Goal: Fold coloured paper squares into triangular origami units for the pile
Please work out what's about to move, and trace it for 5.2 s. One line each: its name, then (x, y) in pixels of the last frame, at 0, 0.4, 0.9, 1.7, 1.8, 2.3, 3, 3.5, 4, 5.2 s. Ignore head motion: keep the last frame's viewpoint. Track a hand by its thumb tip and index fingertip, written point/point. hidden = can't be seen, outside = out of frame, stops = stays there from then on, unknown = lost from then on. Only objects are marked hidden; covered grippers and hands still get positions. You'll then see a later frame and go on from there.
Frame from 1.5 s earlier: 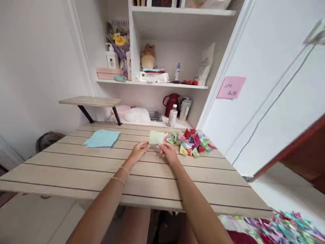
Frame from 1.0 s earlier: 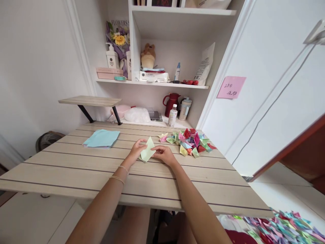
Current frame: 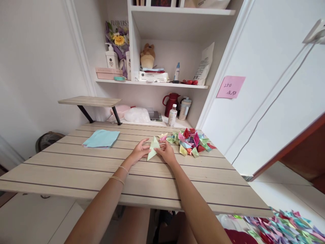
left hand: (152, 151)/(149, 139) (154, 153)/(149, 140) (153, 152)/(151, 143) (154, 151)/(155, 148) (153, 151)/(154, 148) (151, 151)/(154, 145) (150, 148)/(149, 144) (150, 146)/(148, 147) (152, 152)/(153, 145) (152, 149)/(152, 145)
right hand: (156, 150)/(159, 143) (154, 150)/(154, 144) (157, 148)/(156, 143) (154, 149)/(151, 147) (153, 149)/(151, 147) (158, 149)/(154, 146) (160, 148)/(159, 145) (160, 146)/(160, 146) (156, 153)/(154, 145) (155, 151)/(152, 149)

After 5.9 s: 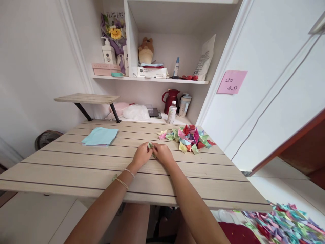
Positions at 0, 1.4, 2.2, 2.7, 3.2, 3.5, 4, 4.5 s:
left hand: (151, 149)/(153, 148) (153, 149)/(151, 142) (153, 148)/(153, 142) (153, 147)/(150, 141) (153, 149)/(153, 148) (153, 148)/(153, 149) (148, 141)/(147, 142) (152, 147)/(151, 144)

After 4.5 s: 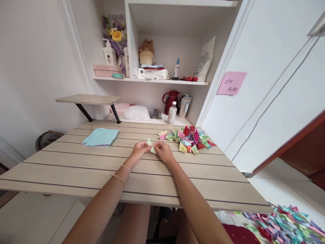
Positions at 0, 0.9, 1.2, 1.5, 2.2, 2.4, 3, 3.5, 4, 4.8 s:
light green origami paper: (151, 146) (150, 141) (163, 134) (175, 136) hidden hidden hidden hidden hidden hidden
light blue origami paper: (101, 137) (101, 137) (101, 137) (101, 137) (103, 133) (131, 129) (154, 141) (151, 137) (151, 144) (156, 139)
left hand: (152, 147)/(151, 145) (147, 141)/(146, 139) (144, 142)/(143, 139) (119, 140)/(116, 134) (113, 139)/(113, 137) (129, 130)/(129, 129) (143, 141)/(143, 140) (139, 136)/(142, 136) (148, 145)/(148, 140) (152, 147)/(151, 148)
right hand: (154, 147)/(153, 148) (156, 145)/(155, 143) (169, 140)/(167, 139) (180, 142)/(178, 141) (173, 140)/(172, 138) (161, 141)/(158, 141) (162, 142)/(161, 140) (162, 147)/(155, 141) (153, 152)/(150, 149) (159, 143)/(158, 140)

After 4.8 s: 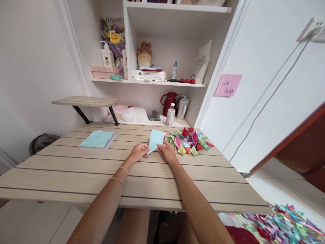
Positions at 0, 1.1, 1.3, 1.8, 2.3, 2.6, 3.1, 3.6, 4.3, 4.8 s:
light blue origami paper: (155, 141) (151, 149) (151, 147) (153, 146) (154, 146) (153, 148) (153, 149) (153, 149) (151, 149) (151, 146)
left hand: (151, 150)/(150, 150) (151, 150)/(151, 140) (152, 153)/(146, 138) (152, 148)/(154, 146) (153, 149)/(155, 145) (152, 150)/(153, 144) (152, 150)/(152, 144) (150, 150)/(151, 147) (149, 145)/(148, 144) (152, 151)/(151, 147)
right hand: (158, 145)/(157, 142) (154, 152)/(155, 149) (155, 151)/(156, 145) (158, 146)/(157, 147) (158, 144)/(157, 144) (155, 148)/(156, 143) (158, 148)/(158, 145) (158, 150)/(154, 147) (154, 153)/(153, 146) (155, 150)/(153, 148)

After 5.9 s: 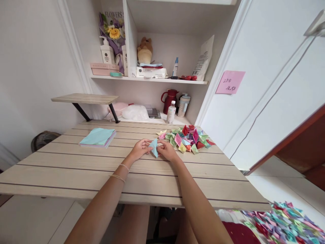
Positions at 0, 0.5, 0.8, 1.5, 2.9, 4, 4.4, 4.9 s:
light blue origami paper: (154, 147) (156, 146) (153, 144) (153, 143) (153, 143) (153, 148) (155, 150) (154, 139)
right hand: (157, 149)/(154, 146) (160, 146)/(158, 144) (157, 146)/(155, 143) (156, 147)/(153, 140) (157, 146)/(155, 141) (157, 145)/(155, 145) (157, 145)/(155, 143) (157, 142)/(157, 145)

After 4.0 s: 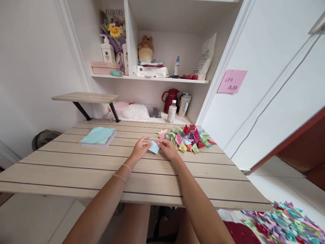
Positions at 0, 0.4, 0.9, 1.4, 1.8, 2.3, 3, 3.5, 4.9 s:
light blue origami paper: (154, 147) (155, 149) (154, 138) (154, 140) (154, 141) (151, 146) (153, 144) (155, 146) (152, 150)
left hand: (153, 145)/(151, 139) (153, 146)/(152, 146) (152, 143)/(151, 143) (151, 143)/(150, 141) (152, 143)/(151, 141) (151, 144)/(149, 144) (151, 144)/(149, 143) (154, 147)/(155, 146) (154, 146)/(154, 148)
right hand: (158, 144)/(156, 144) (157, 145)/(156, 143) (158, 141)/(157, 144) (159, 142)/(156, 142) (159, 141)/(157, 137) (156, 144)/(154, 138) (155, 146)/(153, 143) (157, 146)/(154, 145) (156, 148)/(155, 148)

